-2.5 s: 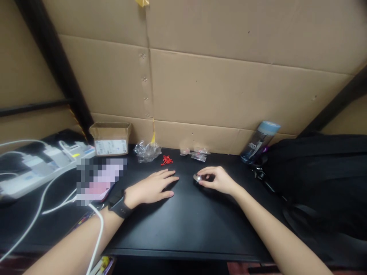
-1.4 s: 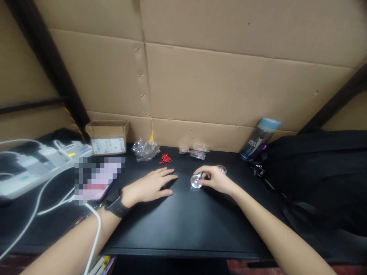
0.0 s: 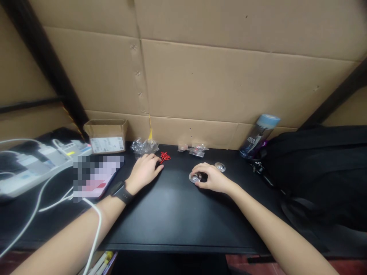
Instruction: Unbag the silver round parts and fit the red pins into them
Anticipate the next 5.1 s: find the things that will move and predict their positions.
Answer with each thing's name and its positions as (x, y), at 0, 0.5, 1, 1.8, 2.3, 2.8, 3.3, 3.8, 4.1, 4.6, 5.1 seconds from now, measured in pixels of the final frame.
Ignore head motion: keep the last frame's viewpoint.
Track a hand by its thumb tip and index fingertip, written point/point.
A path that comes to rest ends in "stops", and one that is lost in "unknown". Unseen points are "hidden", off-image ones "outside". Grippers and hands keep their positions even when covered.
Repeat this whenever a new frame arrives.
silver round disc: (195, 177) (195, 178) (187, 179) (185, 180) (186, 179) (186, 178) (185, 177) stops
small red pin: hidden (169, 168) (182, 177) (184, 179) (185, 180) (185, 179) (184, 177) (180, 179) (180, 177) (182, 178) (187, 177)
left hand: (163, 165)/(160, 163) (167, 167)/(166, 170) (179, 176)/(182, 177) (182, 178)/(183, 179) (181, 177)/(183, 179) (182, 177)/(183, 179) (183, 177)/(184, 179) (186, 184)/(183, 163) (186, 184)/(183, 168) (185, 186)/(188, 173) (183, 185)/(187, 174)
right hand: (197, 184)/(191, 178) (201, 184)/(191, 178) (190, 188)/(185, 172) (186, 190)/(183, 173) (186, 189)/(184, 172) (186, 187)/(186, 171) (185, 187)/(187, 168) (187, 185)/(181, 171) (187, 182)/(183, 169) (186, 178)/(185, 177) (191, 177)/(190, 178)

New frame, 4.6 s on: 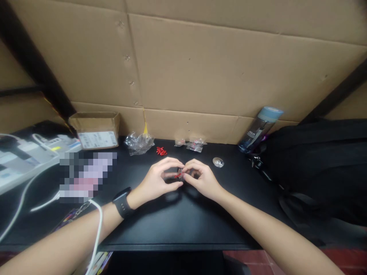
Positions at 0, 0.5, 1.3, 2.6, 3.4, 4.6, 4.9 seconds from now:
silver round disc: (179, 174) (180, 174) (190, 174) (183, 168) stops
small red pin: (178, 175) (184, 173) (192, 170) (183, 164) stops
left hand: (182, 184)/(185, 170) (179, 183)/(184, 171) (183, 187)/(190, 173) (158, 157)/(159, 151) (159, 157)/(160, 152) stops
right hand: (182, 175)/(181, 173) (188, 174)/(187, 175) (193, 170)/(193, 171) (219, 167)/(216, 156) (219, 166)/(215, 155) (219, 166)/(215, 160) (219, 165)/(215, 159)

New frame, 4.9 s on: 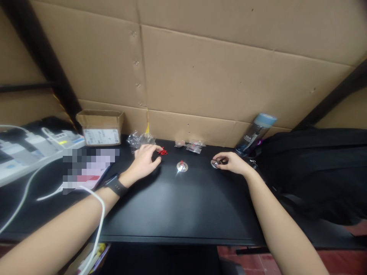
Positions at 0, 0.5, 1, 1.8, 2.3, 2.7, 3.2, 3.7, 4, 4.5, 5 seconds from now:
silver round disc: (216, 163) (214, 163) (188, 182) (188, 182) (188, 185) (189, 187) (188, 190) (189, 189) (189, 188) (190, 187) (192, 173)
small red pin: hidden hidden hidden hidden hidden hidden hidden (164, 160) (168, 162) (170, 163) (178, 171)
left hand: (160, 157)/(162, 152) (160, 158)/(162, 155) (161, 159)/(163, 155) (161, 160)/(164, 156) (161, 160)/(163, 156) (160, 161)/(163, 153) (161, 161)/(165, 157) (163, 160)/(162, 161) (166, 160)/(165, 162) (169, 163)/(169, 163) (178, 173)/(178, 173)
right hand: (217, 166)/(213, 161) (212, 168)/(206, 162) (188, 191)/(185, 177) (190, 187)/(186, 177) (189, 193)/(183, 184) (185, 183)/(181, 176) (191, 201)/(183, 189) (192, 193)/(184, 192) (193, 194)/(183, 189) (193, 196)/(182, 185) (191, 181)/(183, 172)

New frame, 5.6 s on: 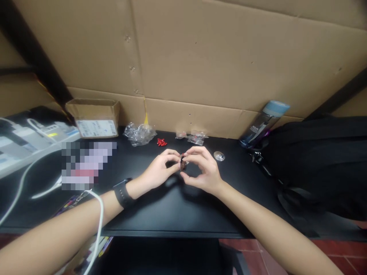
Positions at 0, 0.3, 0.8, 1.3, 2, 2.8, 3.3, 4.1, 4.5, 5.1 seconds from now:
silver round disc: (183, 163) (183, 164) (183, 162) (183, 164) (183, 161) (185, 160) (182, 163) (181, 163) (183, 162) (199, 159)
small red pin: (181, 163) (181, 164) (182, 163) (182, 163) (182, 163) (182, 161) (186, 163) (179, 164) (182, 162) (202, 156)
left hand: (184, 165)/(184, 166) (183, 164)/(183, 166) (182, 165)/(182, 167) (182, 164)/(182, 166) (179, 164)/(181, 164) (180, 164)/(182, 164) (182, 175)/(184, 153) (182, 172)/(187, 161) (181, 170)/(184, 159) (174, 164)/(178, 160)
right hand: (184, 173)/(184, 161) (184, 174)/(184, 161) (183, 174)/(185, 161) (182, 174)/(185, 162) (182, 171)/(185, 160) (185, 171)/(191, 158) (184, 171)/(189, 158) (186, 165)/(186, 160) (188, 161)/(191, 156) (203, 157)/(202, 151)

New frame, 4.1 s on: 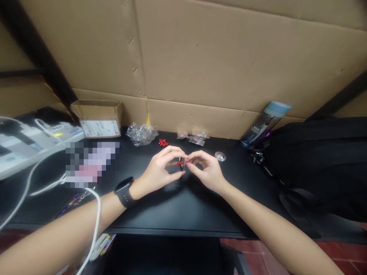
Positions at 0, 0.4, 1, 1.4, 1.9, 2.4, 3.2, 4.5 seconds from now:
silver round disc: (183, 163) (185, 161) (200, 159) stops
small red pin: (180, 163) (183, 161) (203, 156) stops
clear plastic bag: (143, 133) (143, 133) (143, 133) (143, 133) (143, 133) (135, 127) (142, 129) (157, 120)
clear plastic bag: (139, 139) (139, 139) (139, 139) (139, 139) (139, 139) (139, 139) (141, 137) (139, 130)
left hand: (184, 171)/(188, 160) (182, 169)/(185, 159) (175, 164)/(179, 160) (153, 143)/(155, 138) (154, 140)/(156, 131) (153, 139)/(149, 128) (134, 125)/(131, 116) (137, 132)/(133, 122)
right hand: (187, 164)/(187, 160) (189, 161)/(192, 156) (204, 157)/(203, 151) (208, 156)/(205, 150) (207, 154)/(204, 147) (208, 153)/(205, 146) (205, 150)/(202, 145) (173, 118)/(171, 117)

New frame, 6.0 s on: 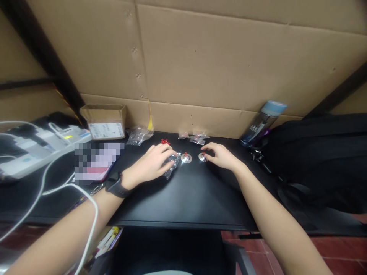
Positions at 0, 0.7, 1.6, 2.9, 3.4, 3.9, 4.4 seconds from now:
silver round disc: (186, 158) (185, 158) (189, 155) (177, 172) (183, 168) (180, 171) (185, 164)
silver round disc: (203, 157) (203, 157) (203, 157) (203, 157) (202, 157) (204, 158) (191, 153)
small red pin: (186, 155) (187, 156) (192, 155) hidden hidden (180, 169) (182, 160)
small red pin: (204, 154) (204, 154) (204, 154) (204, 154) (203, 155) (204, 155) (193, 152)
clear plastic bag: (173, 165) (171, 166) (175, 169) (174, 169) (181, 169) (181, 170) (183, 164)
left hand: (173, 162)/(178, 157) (173, 174)/(179, 159) (177, 177)/(181, 165) (179, 175)/(182, 161) (180, 168)/(181, 165) (182, 170)/(182, 170) (182, 161)/(181, 162)
right hand: (206, 155)/(200, 151) (189, 160)/(188, 149) (191, 153)/(190, 155) (180, 169)/(179, 169) (201, 156)/(193, 150) (208, 156)/(203, 158) (196, 152)/(195, 151)

